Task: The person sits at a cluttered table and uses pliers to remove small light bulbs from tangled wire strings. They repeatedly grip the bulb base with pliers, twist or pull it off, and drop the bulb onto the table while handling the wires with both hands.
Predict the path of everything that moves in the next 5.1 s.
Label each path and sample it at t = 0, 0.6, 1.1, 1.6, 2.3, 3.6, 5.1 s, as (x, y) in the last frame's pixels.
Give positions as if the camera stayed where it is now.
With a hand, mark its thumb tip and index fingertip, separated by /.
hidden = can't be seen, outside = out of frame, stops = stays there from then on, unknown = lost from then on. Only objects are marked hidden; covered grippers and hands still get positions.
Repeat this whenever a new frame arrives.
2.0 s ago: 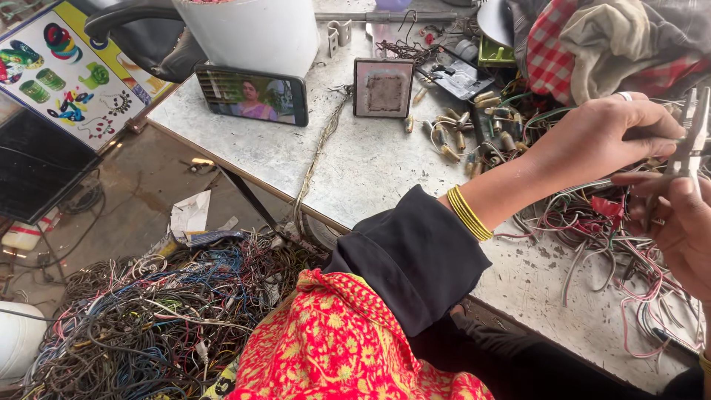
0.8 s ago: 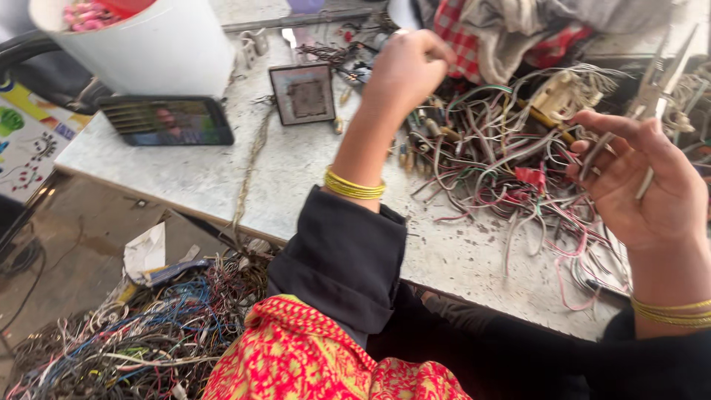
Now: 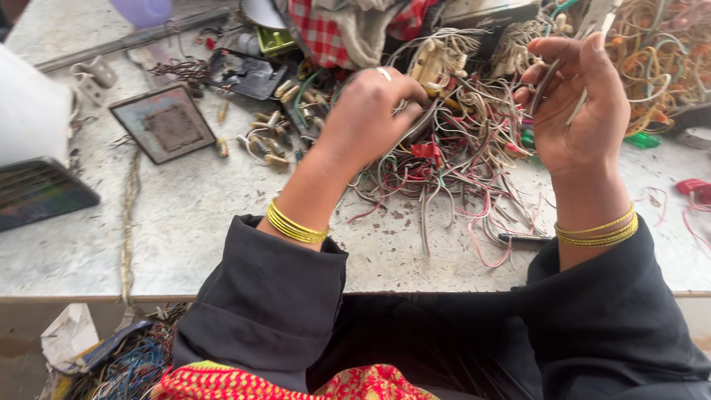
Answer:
metal needle-nose pliers: (589, 33) (597, 45) (510, 73) (559, 33) (426, 123) (472, 115) (464, 103)
small light bulb with wire: hidden hidden hidden (514, 52) (442, 90) (423, 62) (438, 88)
left hand: (420, 108)/(419, 98) (407, 119)/(402, 115) (409, 122)/(408, 113) (429, 113)/(431, 96) (432, 96)/(447, 116) (418, 72)/(422, 62) (446, 95)/(449, 77)
right hand: (604, 44)/(552, 47) (562, 56)/(553, 48) (514, 111)/(514, 92) (530, 63)/(535, 51) (438, 144)/(445, 129) (502, 122)/(458, 139) (484, 119)/(444, 125)

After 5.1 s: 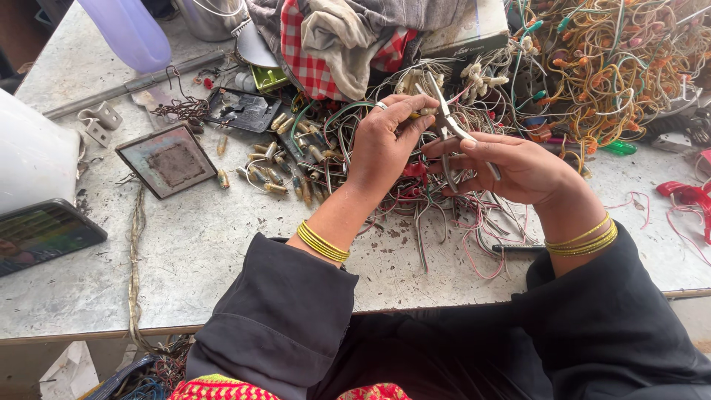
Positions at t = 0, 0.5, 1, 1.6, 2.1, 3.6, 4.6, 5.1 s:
metal needle-nose pliers: (450, 124) (447, 111) (454, 103) (429, 125) (438, 122) (471, 101) (532, 71) (503, 82)
small light bulb with wire: (424, 112) (432, 109) (443, 99) (391, 73) (417, 91) (387, 83) hidden hidden
left hand: (432, 118)/(434, 102) (434, 115)/(429, 99) (439, 106)/(439, 97) (379, 81)/(380, 65) (413, 100)/(408, 88) (378, 85)/(381, 80) (376, 91)/(374, 89) (423, 124)/(419, 110)
right hand: (469, 138)/(434, 145) (477, 126)/(454, 144) (472, 111)/(474, 151) (453, 133)/(425, 151) (458, 129)/(427, 145) (494, 110)/(476, 155) (512, 106)/(509, 100) (489, 113)/(494, 120)

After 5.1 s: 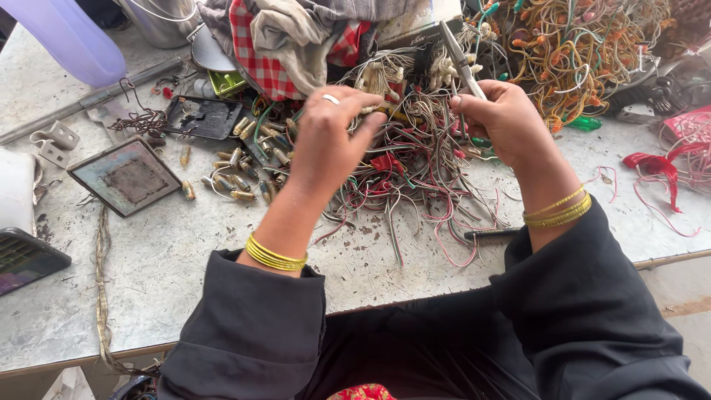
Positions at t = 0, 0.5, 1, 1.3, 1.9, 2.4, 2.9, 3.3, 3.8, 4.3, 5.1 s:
metal needle-nose pliers: (462, 67) (401, 109) (401, 115) (427, 88) (427, 96) (413, 111) (413, 108) (407, 103) (407, 112) (408, 106) (413, 95)
small light bulb with wire: hidden (438, 95) (438, 103) (393, 75) (392, 78) (382, 54) (388, 65) (380, 81) (381, 93) (382, 102) (392, 77)
left hand: (383, 115)/(378, 102) (389, 116)/(405, 127) (400, 134)/(408, 131) (357, 90)/(360, 91) (358, 81)/(352, 87) (342, 76)/(352, 84) (344, 95)/(356, 104) (382, 100)/(365, 71) (383, 90)/(378, 83) (392, 104)/(388, 93) (379, 81)/(380, 71)
right hand: (452, 99)/(458, 106) (403, 153)/(401, 146) (412, 144)/(398, 145) (435, 113)/(415, 114) (444, 111)/(418, 118) (437, 125)/(410, 139) (432, 124)/(404, 135) (412, 130)/(411, 147) (419, 125)/(398, 127) (427, 111)/(400, 123) (439, 97)/(436, 144)

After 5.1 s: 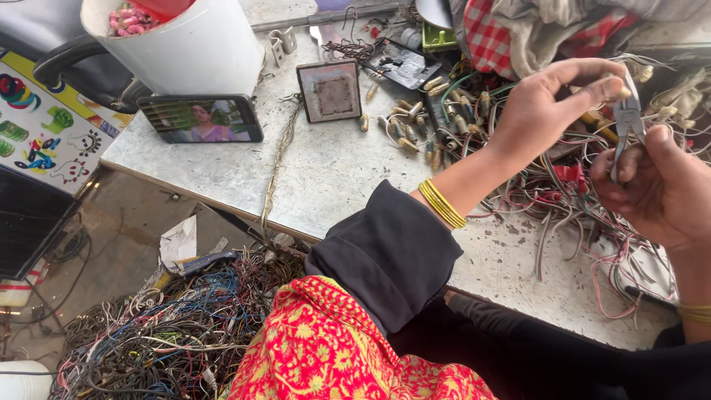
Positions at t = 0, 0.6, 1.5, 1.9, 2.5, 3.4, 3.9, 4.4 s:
metal needle-nose pliers: (629, 120) (588, 127) (595, 134) (593, 133) (634, 116) (664, 108) (640, 112) (662, 109)
small light bulb with wire: (620, 91) (554, 51) (594, 73) (589, 72) (621, 91) (639, 86) (632, 87) (649, 102)
left hand: (608, 90)/(612, 80) (572, 49)/(545, 57) (589, 69)/(571, 69) (584, 68)/(572, 64) (607, 102)/(617, 84) (634, 106)/(632, 86) (626, 99)/(623, 87) (642, 109)/(649, 91)
right hand: (663, 133)/(629, 183) (619, 164)/(580, 178) (566, 186)/(554, 149) (552, 196)/(558, 145) (591, 194)/(595, 138) (667, 170)/(651, 144) (632, 150)/(625, 142) (642, 151)/(640, 148)

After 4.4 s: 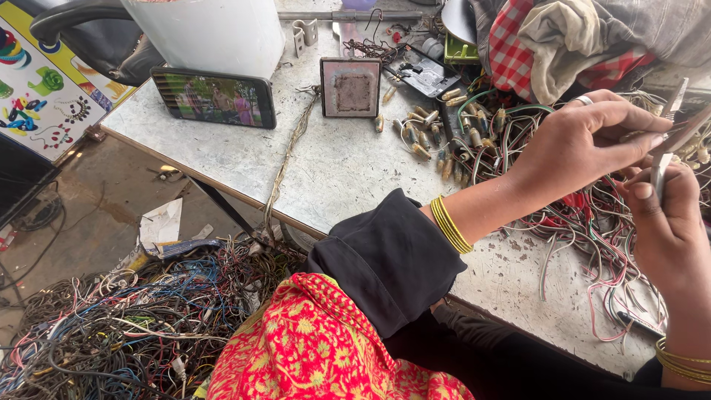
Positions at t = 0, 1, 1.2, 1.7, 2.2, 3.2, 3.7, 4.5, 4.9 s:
metal needle-nose pliers: (664, 147) (652, 149) (658, 147) (676, 147) (695, 152) outside outside outside (611, 187)
small light bulb with wire: (655, 139) (640, 128) (643, 134) (657, 131) (678, 139) hidden hidden hidden hidden
left hand: (649, 145)/(657, 129) (636, 140)/(649, 111) (639, 147)/(657, 109) (646, 147)/(655, 109) (654, 155)/(671, 117) (482, 103)/(478, 103) (533, 102)/(529, 94) (597, 152)/(605, 138) (609, 154)/(614, 163)
right hand: (642, 185)/(639, 182) (613, 193)/(628, 178) (621, 196)/(632, 179) (643, 191)/(648, 174) (704, 180)/(664, 226) outside/(662, 178) (689, 191)/(670, 174) (701, 185)/(682, 191) (587, 215)/(589, 209)

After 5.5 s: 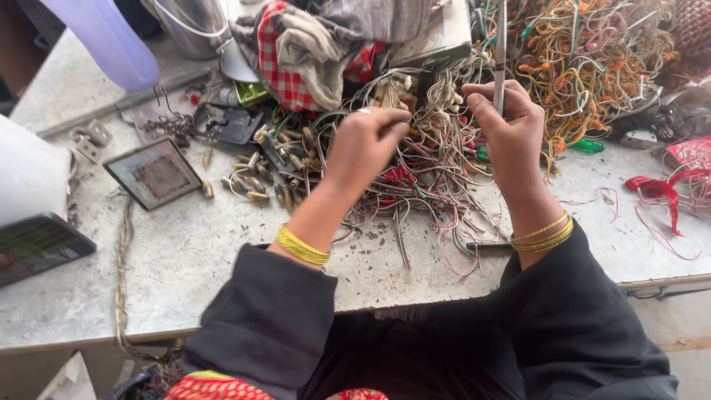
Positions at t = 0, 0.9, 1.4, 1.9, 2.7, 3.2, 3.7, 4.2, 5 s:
metal needle-nose pliers: (500, 58) (506, 57) (545, 54) (468, 77) (447, 99) (426, 126) (407, 128) (449, 97) (419, 132)
small light bulb with wire: hidden (419, 65) (479, 124) (326, 155) (410, 93) (388, 80) (397, 130) (415, 130) (386, 93)
bundle of white wired bulbs: (444, 93) (436, 72) (475, 92) (442, 114) (439, 97) stops
left hand: (405, 128)/(405, 115) (404, 80)/(404, 81) (459, 139)/(463, 135) (318, 154)/(312, 149) (386, 104)/(396, 85) (363, 83)/(376, 84) (409, 141)/(389, 104) (426, 141)/(406, 119) (380, 92)/(383, 83)
right hand: (470, 98)/(467, 90) (479, 95)/(472, 84) (511, 82)/(504, 74) (456, 117)/(443, 108) (445, 140)/(425, 128) (433, 149)/(408, 144) (408, 166)/(396, 155) (446, 143)/(431, 134) (431, 166)/(413, 159)

